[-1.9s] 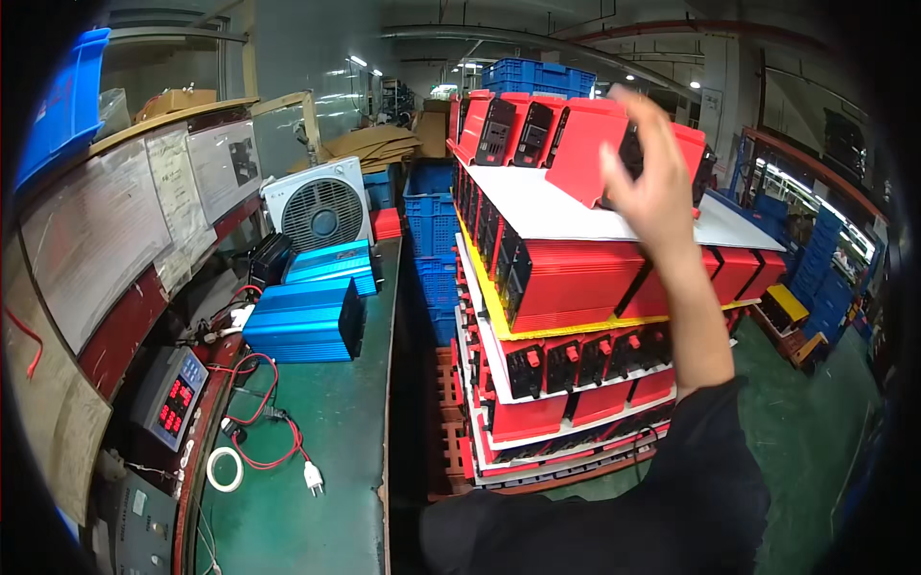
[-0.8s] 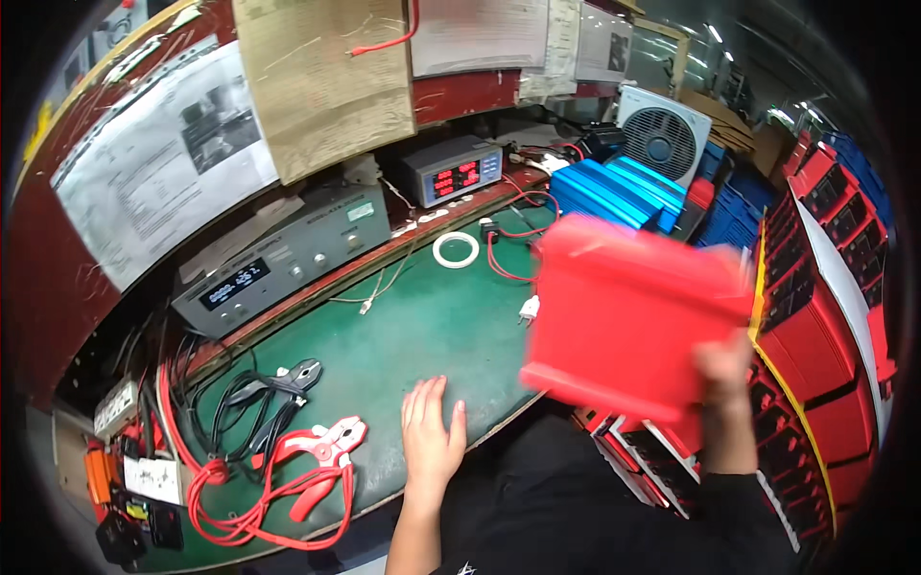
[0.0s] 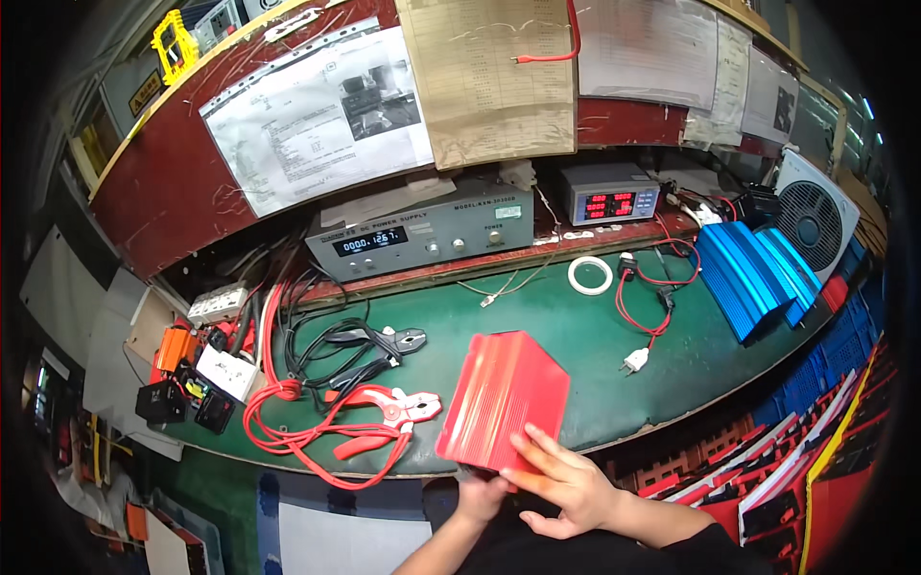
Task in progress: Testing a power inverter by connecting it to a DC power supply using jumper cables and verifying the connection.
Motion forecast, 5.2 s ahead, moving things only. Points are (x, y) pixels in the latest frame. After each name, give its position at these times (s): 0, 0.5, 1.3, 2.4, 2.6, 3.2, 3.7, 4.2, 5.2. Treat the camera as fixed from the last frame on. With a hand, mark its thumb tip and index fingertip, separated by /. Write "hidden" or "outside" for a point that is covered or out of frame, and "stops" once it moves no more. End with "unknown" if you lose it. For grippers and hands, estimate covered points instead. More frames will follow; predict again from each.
red power inverter: (504, 402) (558, 350) (572, 362) (520, 384) (515, 373) (530, 366) (537, 366) (573, 373) (569, 362)
left hand: (501, 481)/(494, 434) (518, 307)/(527, 340) (520, 327)/(510, 334) (466, 327)/(467, 336) (471, 327)/(471, 331) (448, 320)/(443, 320) (466, 325)/(467, 322) (518, 333)/(515, 324) (508, 339)/(511, 332)
right hand: (524, 513)/(509, 466) (553, 317)/(555, 301) (576, 323)/(580, 313) (537, 337)/(542, 316) (541, 334)/(548, 318) (529, 330)/(536, 318) (531, 331)/(539, 320) (575, 337)/(578, 323) (568, 323)/(567, 313)

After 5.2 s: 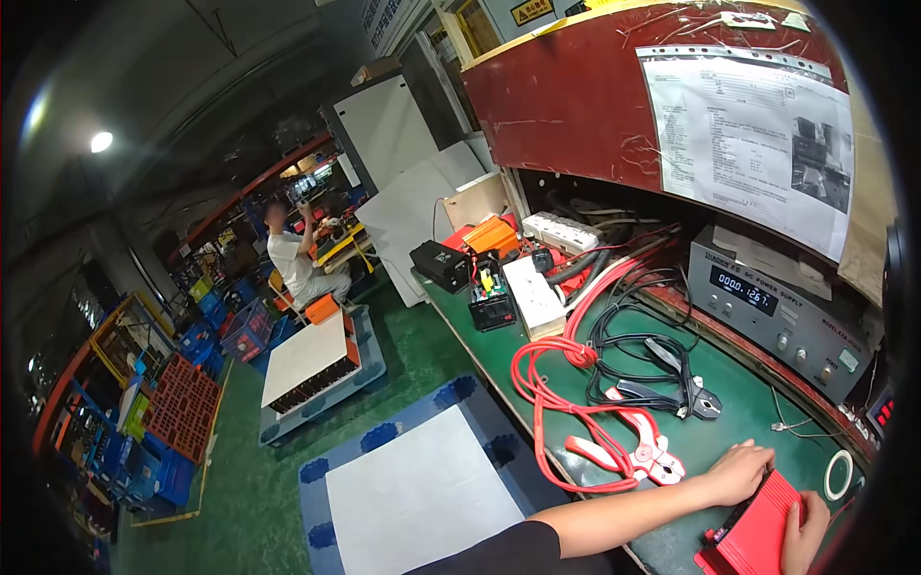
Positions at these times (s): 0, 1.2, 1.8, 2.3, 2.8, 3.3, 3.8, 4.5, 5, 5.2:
red power inverter: (758, 532) (781, 535) stops
left hand: (755, 470)/(761, 465) (749, 511)/(744, 508) (745, 512)/(741, 512) (739, 517)/(735, 517) (744, 516)/(739, 518) (748, 512)/(744, 514) (745, 516)/(742, 513) (749, 513)/(750, 508) stops
right hand: (797, 502)/(803, 491) (827, 499)/(825, 506) (821, 503)/(823, 507) (821, 500)/(823, 504) (822, 501)/(824, 506) (823, 500)/(825, 505) (823, 499)/(825, 504) (821, 505)/(825, 508) (827, 497)/(827, 502) (824, 498)/(824, 503)

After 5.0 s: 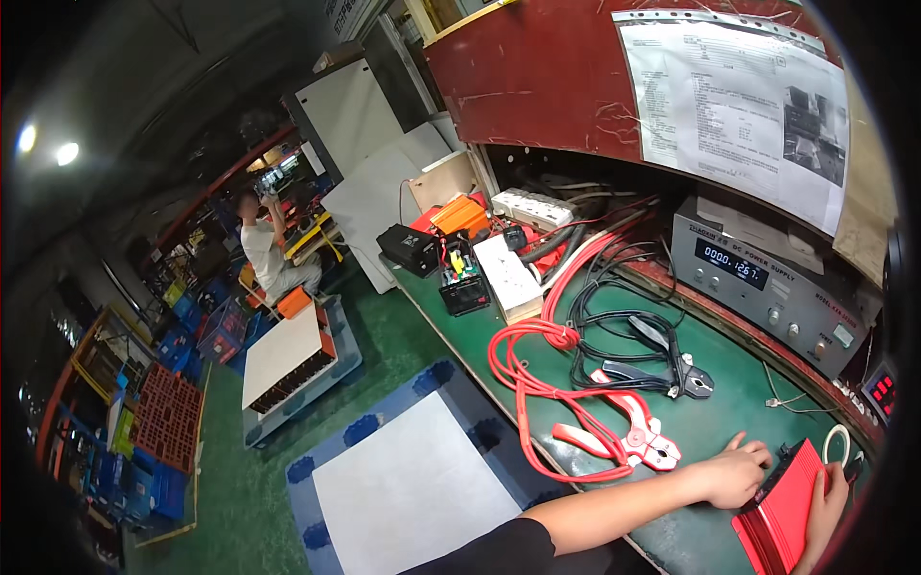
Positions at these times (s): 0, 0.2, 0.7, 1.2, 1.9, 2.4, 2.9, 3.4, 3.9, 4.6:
left hand: (747, 490)/(746, 488) (748, 488)/(748, 485) (744, 494)/(746, 486) (743, 490)/(741, 478) (482, 293)/(503, 273) (513, 251)/(520, 239) (756, 461)/(762, 450) (748, 477)/(741, 474) (725, 509)/(739, 495) (726, 530)/(780, 470)
right hand: (824, 474)/(824, 479) (822, 474)/(822, 479) (823, 477)/(824, 480) (816, 477)/(820, 481) (815, 477)/(818, 481) (805, 473)/(812, 472) (797, 488)/(806, 482) (805, 484)/(811, 482) (812, 482)/(822, 479) (836, 468)/(831, 487)

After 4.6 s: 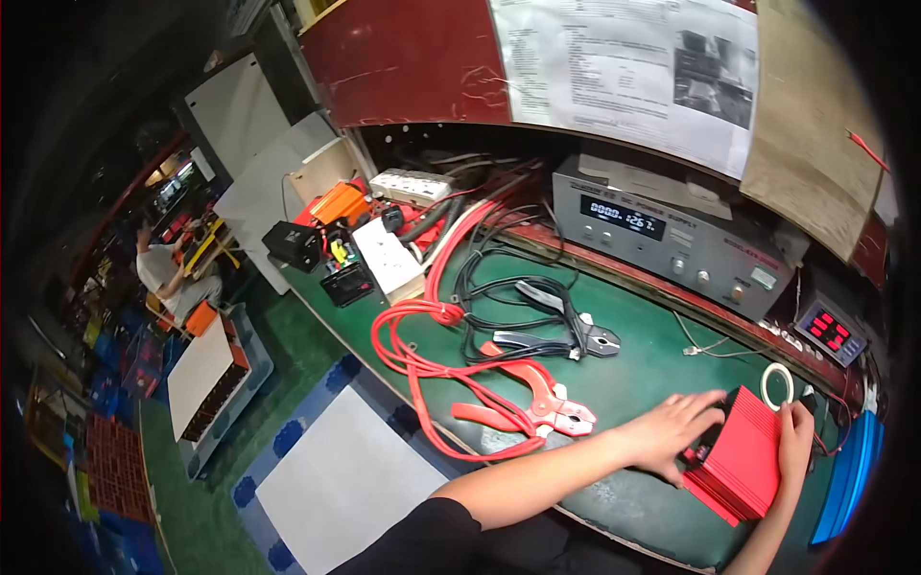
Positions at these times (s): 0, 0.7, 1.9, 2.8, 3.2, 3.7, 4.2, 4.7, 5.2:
red power inverter: (738, 456) (731, 463) (717, 439) (705, 441) stops
red jumper cable with clamp: (478, 388) (478, 388) (478, 388) (478, 388) (478, 388) (468, 384) (462, 406) (470, 391) (503, 349)
left hand: (673, 482)/(718, 417) (680, 490)/(730, 419) (698, 390)/(693, 367) (683, 393)/(662, 382) (518, 514)/(527, 506) (437, 407)/(446, 419) (438, 431)/(451, 425) (430, 435)/(445, 424) (475, 396)/(476, 390)
right hand: (783, 405)/(784, 422) (780, 412)/(761, 416) (757, 426)/(752, 412) (737, 431)/(750, 461) (744, 435)/(755, 447) (475, 415)/(521, 343) (471, 480)/(479, 402) (452, 445)/(452, 390) (504, 357)/(502, 327)

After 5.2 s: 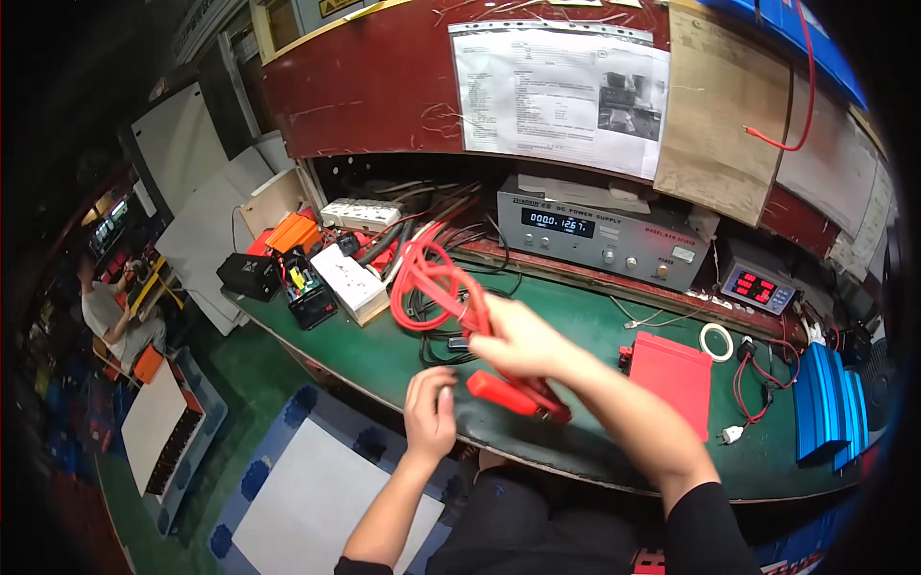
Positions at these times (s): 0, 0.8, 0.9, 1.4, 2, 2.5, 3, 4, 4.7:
red jumper cable with clamp: (475, 331) (484, 273) (483, 283) (491, 308) (487, 299) (495, 304) stops
black jumper cable with clamp: (449, 342) (453, 394) (450, 396) (444, 402) (449, 394) (460, 384) stops
left hand: (449, 387)/(448, 383) (488, 408)/(484, 375) (483, 412)/(479, 378) (473, 382)/(469, 369) (472, 371)/(472, 354) (474, 427)/(479, 358) (644, 379)/(635, 349) (657, 387)/(651, 330) (633, 324)/(635, 306)
right hand: (475, 340)/(468, 317) (500, 273)/(500, 252) (493, 288)/(491, 269) (467, 326)/(479, 309) (456, 304)/(468, 283) (632, 439)/(636, 371) (643, 429)/(644, 370) (699, 372)/(703, 343) (709, 378)/(735, 344)

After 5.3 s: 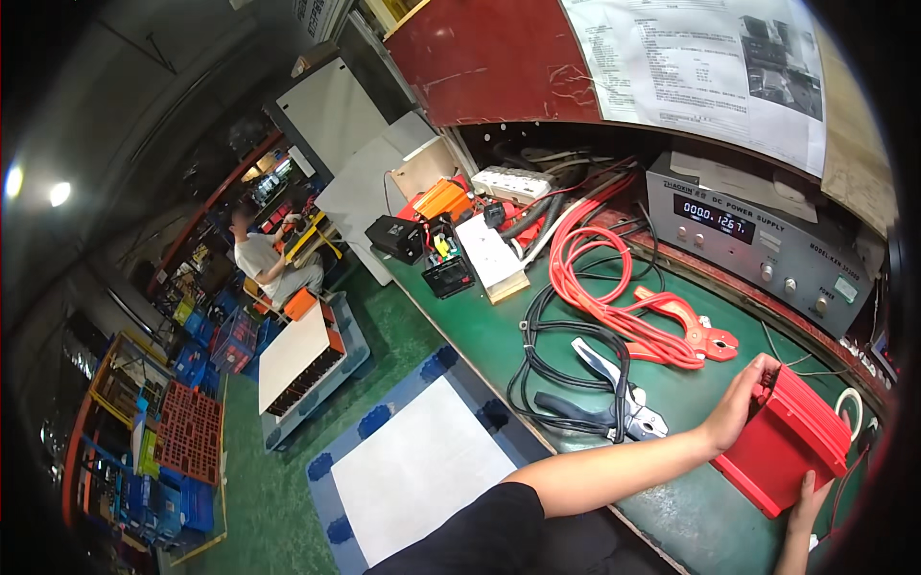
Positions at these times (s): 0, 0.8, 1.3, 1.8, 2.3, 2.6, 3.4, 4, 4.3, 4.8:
left hand: (764, 361)/(778, 376) (763, 373)/(789, 372) (770, 374)/(788, 367) (763, 373)/(787, 371) (767, 372)/(786, 363) (767, 374)/(785, 367) (763, 374)/(786, 370) (771, 379)/(789, 376) (748, 371)/(770, 359) (744, 365)/(773, 366)
right hand: (809, 472)/(828, 442) (811, 475)/(833, 438) (815, 477)/(836, 438) (813, 477)/(836, 437) (811, 474)/(831, 438) (812, 475)/(833, 439) (811, 474)/(831, 439) (812, 481)/(831, 455) (793, 474)/(827, 418) (793, 479)/(829, 422)

